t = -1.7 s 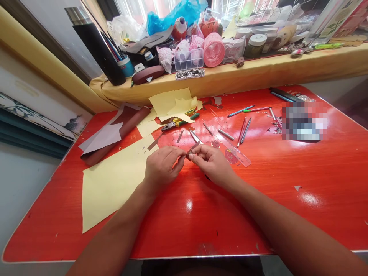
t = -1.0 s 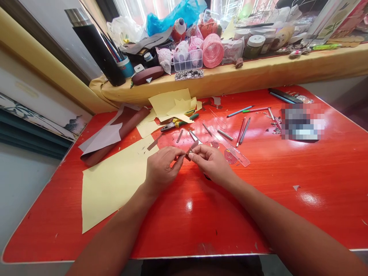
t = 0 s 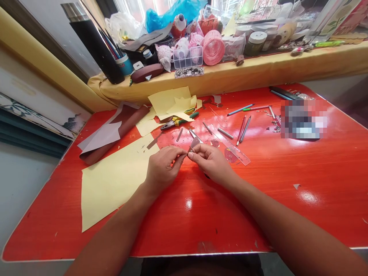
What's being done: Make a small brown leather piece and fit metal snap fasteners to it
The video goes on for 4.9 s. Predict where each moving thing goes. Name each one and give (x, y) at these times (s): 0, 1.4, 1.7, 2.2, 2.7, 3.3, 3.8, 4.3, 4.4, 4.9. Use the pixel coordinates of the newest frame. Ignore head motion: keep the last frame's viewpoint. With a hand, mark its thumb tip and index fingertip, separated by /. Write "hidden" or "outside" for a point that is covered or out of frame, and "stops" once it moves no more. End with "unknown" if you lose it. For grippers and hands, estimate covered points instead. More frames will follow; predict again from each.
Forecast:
small brown leather piece: (189, 153) (189, 153) (188, 155) (188, 159) (188, 157) (186, 149) (183, 140) (187, 141) stops
left hand: (185, 154)/(187, 156) (182, 154)/(183, 156) (181, 149)/(183, 142) (188, 154)/(193, 149) (186, 152)/(189, 147) (182, 150)/(184, 141) (176, 145)/(172, 132) (182, 149)/(178, 132) (183, 151)/(177, 131) (183, 149)/(175, 131)
right hand: (187, 153)/(193, 158) (187, 154)/(190, 158) (187, 154)/(190, 160) (186, 155)/(190, 165) (187, 152)/(188, 161) (188, 152)/(190, 157) (190, 146)/(189, 144) (191, 148)/(189, 146) stops

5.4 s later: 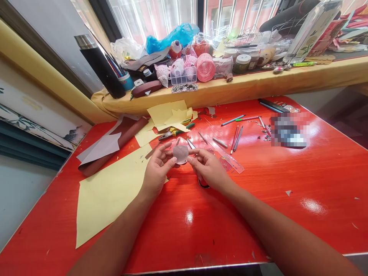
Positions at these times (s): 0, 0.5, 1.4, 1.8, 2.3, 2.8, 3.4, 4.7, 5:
small brown leather piece: (181, 154) (181, 159) (180, 167) (176, 163) (179, 161) (181, 168) (179, 164) (191, 161) (188, 161)
short thin leather strip: (178, 142) (178, 142) (178, 142) (178, 142) (178, 142) (178, 142) (173, 150) hidden (171, 153)
left hand: (177, 157)/(172, 143) (181, 165)/(182, 148) (180, 159)/(183, 164) (175, 159)/(173, 165) (173, 157)/(173, 164) (178, 163)/(179, 169) (177, 159)/(177, 166) (187, 172)/(187, 151) (188, 175)/(192, 151)
right hand: (187, 157)/(186, 155) (190, 151)/(189, 160) (183, 165)/(185, 174) (184, 163)/(186, 171) (184, 153)/(181, 156) (181, 138)/(181, 138) (181, 140)/(181, 143) (191, 152)/(196, 164) (191, 154)/(194, 163)

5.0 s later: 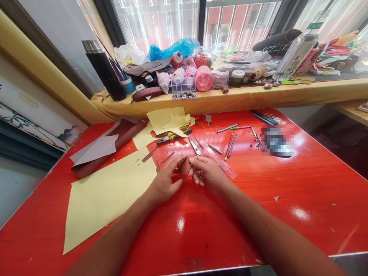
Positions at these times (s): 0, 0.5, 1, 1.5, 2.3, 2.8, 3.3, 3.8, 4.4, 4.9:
small brown leather piece: (185, 166) (173, 159) (185, 169) (187, 168) (180, 171) (180, 169) (182, 170) (181, 172) (181, 174) (183, 173)
left hand: (184, 179)/(189, 156) (179, 164)/(181, 160) (186, 169)/(190, 168) (188, 178)/(191, 164) (186, 170)/(186, 172) (184, 175)/(186, 169) (186, 172)/(186, 171) (186, 176)/(185, 177) (188, 179)/(187, 178) (185, 178)/(189, 171)
right hand: (188, 159)/(190, 167) (190, 155)/(191, 162) (186, 161)/(188, 168) (188, 159)/(193, 166) (183, 169)/(182, 175) (184, 170)/(184, 173) (184, 170)/(184, 172) (183, 170)/(181, 172) (183, 174)/(181, 175) (186, 167)/(183, 169)

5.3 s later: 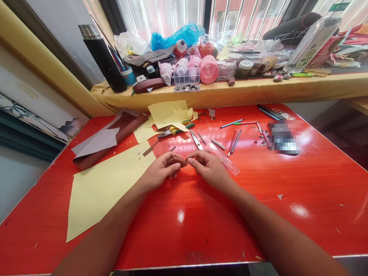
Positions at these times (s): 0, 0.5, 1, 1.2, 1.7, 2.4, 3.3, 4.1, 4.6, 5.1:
left hand: (182, 164)/(184, 162) (186, 172)/(189, 170) (188, 174)/(190, 172) (188, 175)/(189, 173) (186, 171)/(191, 166) (183, 164)/(188, 160) (185, 168)/(189, 168) (187, 171)/(190, 168) (183, 165)/(186, 159) (185, 165)/(183, 162)
right hand: (188, 159)/(186, 163) (184, 166)/(182, 167) (184, 168)/(184, 169) (184, 168)/(184, 169) (187, 162)/(185, 164) (189, 158)/(188, 161) (188, 164)/(185, 167) (186, 168)/(184, 168) (186, 161)/(185, 163) (186, 163)/(186, 166)

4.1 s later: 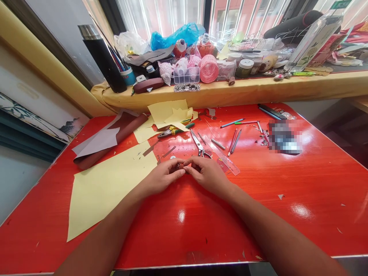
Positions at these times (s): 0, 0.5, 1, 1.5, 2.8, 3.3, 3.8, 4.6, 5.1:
left hand: (187, 171)/(190, 168) (183, 164)/(186, 159) (185, 165)/(183, 162) (183, 166)/(183, 164) (183, 173)/(184, 171) (181, 167)/(182, 166) (184, 170)/(185, 168) (186, 170)/(186, 169) (187, 171)/(187, 167)
right hand: (187, 168)/(184, 168) (186, 161)/(185, 163) (186, 163)/(186, 166) (187, 159)/(187, 163) (170, 156)/(170, 158) (179, 150)/(184, 153) (186, 167)/(190, 170) (190, 169)/(189, 170) (190, 169)/(189, 169)

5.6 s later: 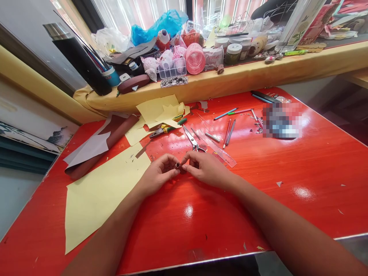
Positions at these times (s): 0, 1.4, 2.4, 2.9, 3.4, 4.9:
left hand: (181, 170)/(178, 166) (177, 167)/(178, 166) (179, 162)/(179, 168) (181, 164)/(182, 169) (181, 164)/(183, 168) (175, 160)/(176, 163)
right hand: (184, 167)/(183, 166) (186, 166)/(186, 168) (184, 163)/(183, 164) (184, 164)/(183, 166) (185, 165)/(184, 167) (230, 131)/(230, 133)

